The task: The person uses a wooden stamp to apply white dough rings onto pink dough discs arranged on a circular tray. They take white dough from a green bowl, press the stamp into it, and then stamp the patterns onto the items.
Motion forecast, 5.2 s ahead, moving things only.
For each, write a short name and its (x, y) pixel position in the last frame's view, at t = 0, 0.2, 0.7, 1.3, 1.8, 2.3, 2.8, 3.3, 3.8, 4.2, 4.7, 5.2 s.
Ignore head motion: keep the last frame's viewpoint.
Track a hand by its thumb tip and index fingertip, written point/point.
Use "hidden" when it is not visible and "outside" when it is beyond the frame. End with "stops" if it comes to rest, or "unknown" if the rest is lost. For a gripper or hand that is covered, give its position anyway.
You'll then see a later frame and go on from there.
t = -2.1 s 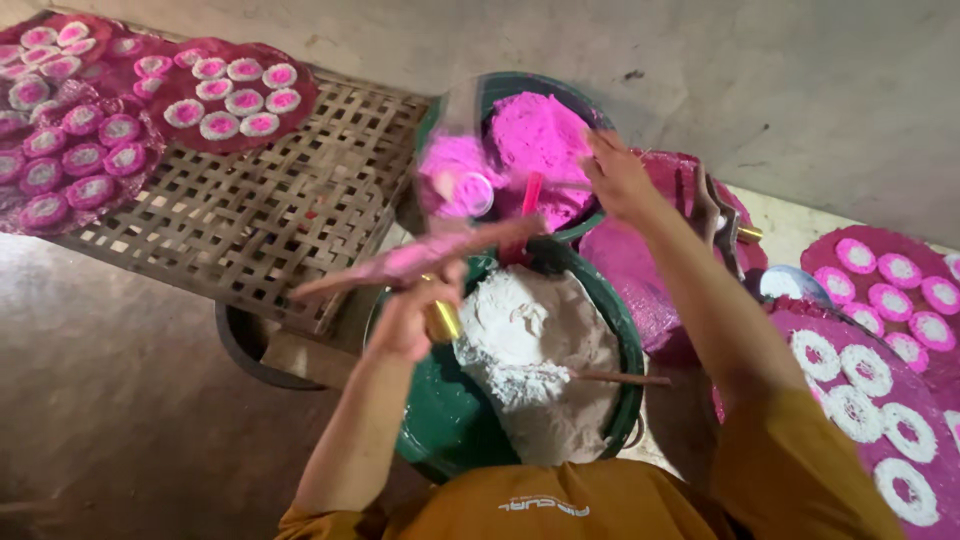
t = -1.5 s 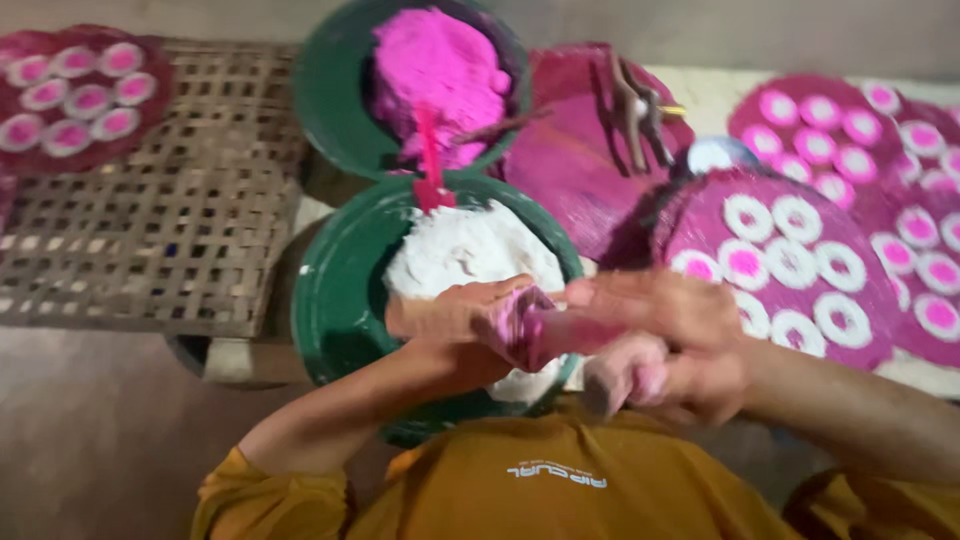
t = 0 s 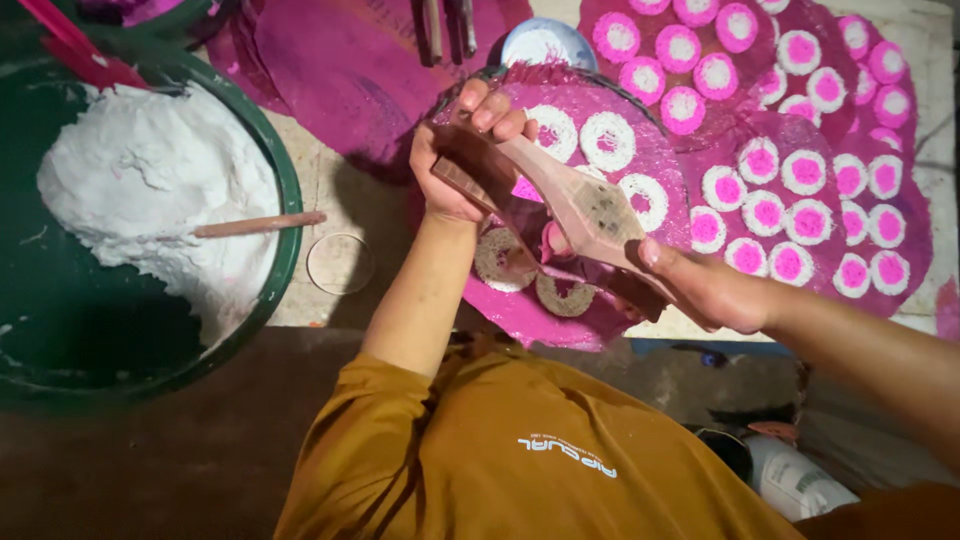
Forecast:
wooden press with brass nozzle and pink-stained plunger: (562, 218) (556, 220) (591, 237) (623, 245) (632, 251) (772, 250) (675, 214) (599, 240) (593, 240) (638, 238) (639, 247) (640, 205)
left hand: (424, 133)/(467, 110) (417, 128)/(455, 121) (457, 123)/(505, 127) (530, 131)/(569, 145) (495, 139)/(546, 137) (470, 285)/(438, 241) (511, 113)/(495, 50) (484, 107)/(530, 127) (477, 123)/(511, 143) (540, 134)/(573, 130) (569, 127)/(589, 147) (559, 76)/(582, 91)
right hand: (652, 248)/(606, 270) (633, 258)/(598, 279) (676, 269)/(627, 300) (695, 294)/(658, 330) (732, 322)/(641, 315) (855, 316)/(689, 291) (790, 280)/(655, 270) (680, 264)/(632, 310) (648, 280)/(629, 316) (722, 289)/(661, 318) (694, 294)/(679, 340) (699, 240)/(667, 279)

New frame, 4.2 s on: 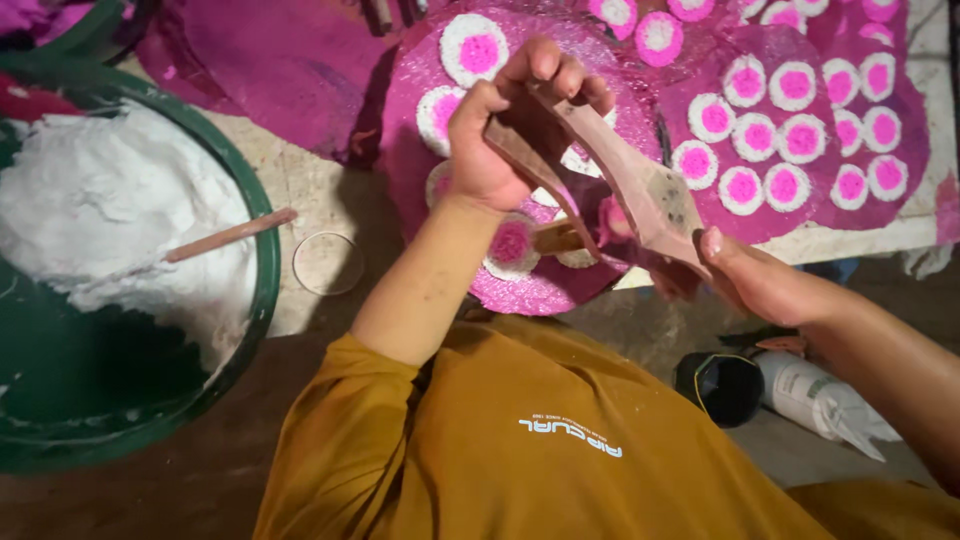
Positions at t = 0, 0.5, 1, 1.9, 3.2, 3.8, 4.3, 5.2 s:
wooden press with brass nozzle and pink-stained plunger: (622, 195) (623, 205) (618, 160) (662, 145) (581, 98) outside outside outside
left hand: (501, 98)/(536, 87) (536, 84)/(561, 102) (516, 28)/(544, 41) (581, 13)/(604, 23) outside/(501, 3) (98, 118)/(76, 16) (161, 328)/(170, 318) (399, 128)/(396, 87)
right hand: (718, 237)/(658, 273) (689, 246)/(679, 294) (690, 188)/(661, 232) (740, 185)/(709, 242) (639, 135)/(629, 138) outside/(474, 62) outside/(261, 2) (648, 190)/(655, 182)

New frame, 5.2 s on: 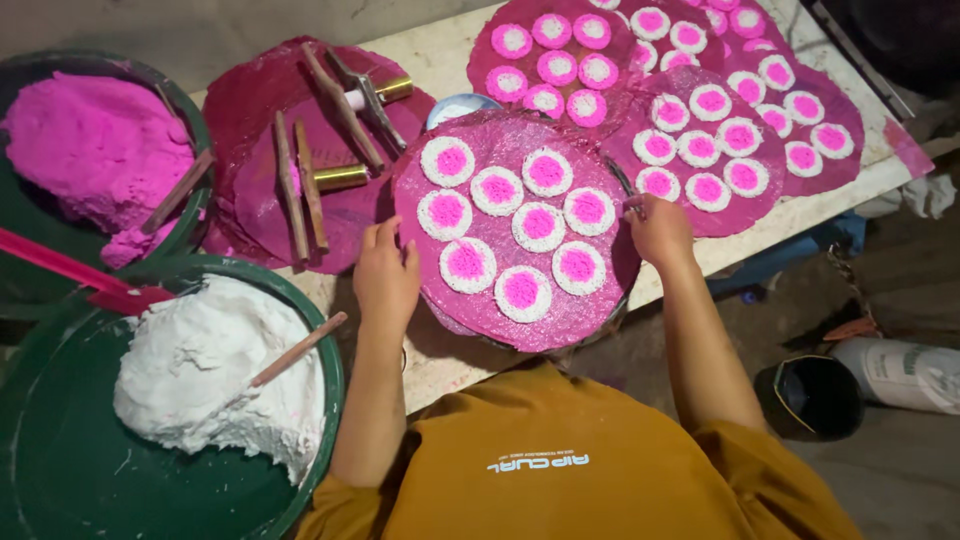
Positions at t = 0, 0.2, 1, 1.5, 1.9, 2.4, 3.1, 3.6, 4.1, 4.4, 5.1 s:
wooden press with brass nozzle and white plunger: (357, 102) (357, 102) (357, 102) (357, 102) (357, 102) (357, 102) (357, 102) (357, 102) (357, 102) (342, 95) (495, 220)
pink mesh sheet with white dough rings: (514, 228) (512, 228) (514, 234) (754, 195) (852, 150) (828, 161) (809, 115) stops
thin ring mold: (408, 332) (408, 332) (408, 332) (408, 332) (408, 332) (408, 332) (408, 332) (385, 374) (480, 270) (476, 264) (491, 276)
left hand: (411, 248)/(398, 221) (411, 243)/(401, 211) (428, 236)/(430, 197) (719, 145)/(731, 106) (812, 107)/(825, 79) (783, 126)/(797, 101) (512, 348)/(486, 333) (410, 378)/(402, 376) (484, 307)/(491, 293) (476, 299)/(481, 288) (328, 235)/(375, 165)
right hand: (627, 212)/(630, 205) (626, 220)/(632, 212) (637, 207)/(631, 198) outside outside outside (698, 190)/(685, 166) (548, 257)/(530, 225) (373, 125)/(363, 94) (345, 132)/(367, 67) (560, 209)/(570, 250)

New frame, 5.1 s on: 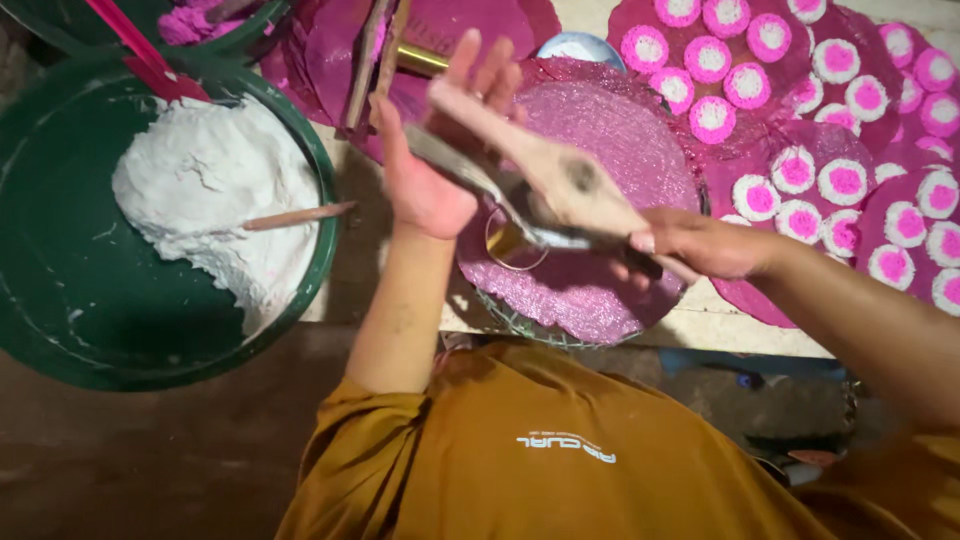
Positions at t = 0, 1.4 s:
wooden press with brass nozzle and white plunger: (555, 192) (530, 217)
left hand: (376, 114)/(470, 62) (391, 165)/(435, 179)
right hand: (636, 229)/(613, 270) (594, 229)/(606, 252)

